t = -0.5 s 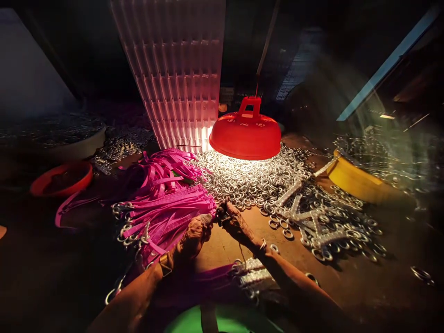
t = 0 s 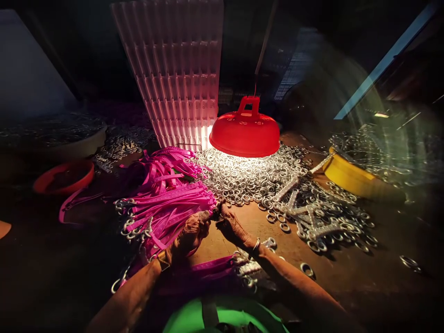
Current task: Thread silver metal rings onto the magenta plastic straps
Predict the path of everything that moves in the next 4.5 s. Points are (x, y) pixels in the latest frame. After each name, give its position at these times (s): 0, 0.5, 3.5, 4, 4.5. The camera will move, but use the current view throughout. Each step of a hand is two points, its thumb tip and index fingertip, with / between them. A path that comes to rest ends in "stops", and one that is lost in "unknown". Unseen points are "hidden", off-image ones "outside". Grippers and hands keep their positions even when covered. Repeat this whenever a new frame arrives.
left hand: (207, 216)/(207, 218) (213, 228)/(212, 231) (187, 194)/(189, 194) (186, 197)/(183, 194) (190, 185)/(189, 188)

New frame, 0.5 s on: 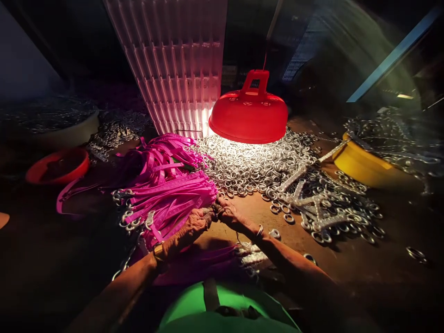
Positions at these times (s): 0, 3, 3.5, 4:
left hand: (214, 220)/(214, 223) (187, 184)/(189, 184) (186, 187)/(183, 185) (190, 175)/(189, 179)

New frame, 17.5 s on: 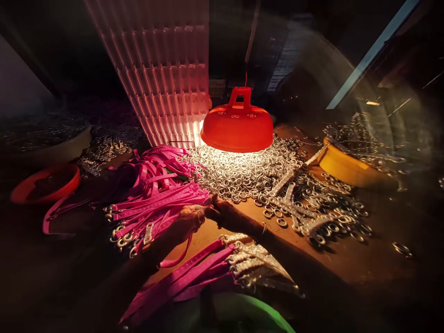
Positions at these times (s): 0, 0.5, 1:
magenta plastic strap: (173, 262) (148, 274) (156, 286)
left hand: (204, 221)/(197, 223) (219, 272)/(204, 290) (221, 294)/(215, 305)
right hand: (207, 211)/(209, 212) (223, 300)/(218, 285) (218, 303)/(218, 295)

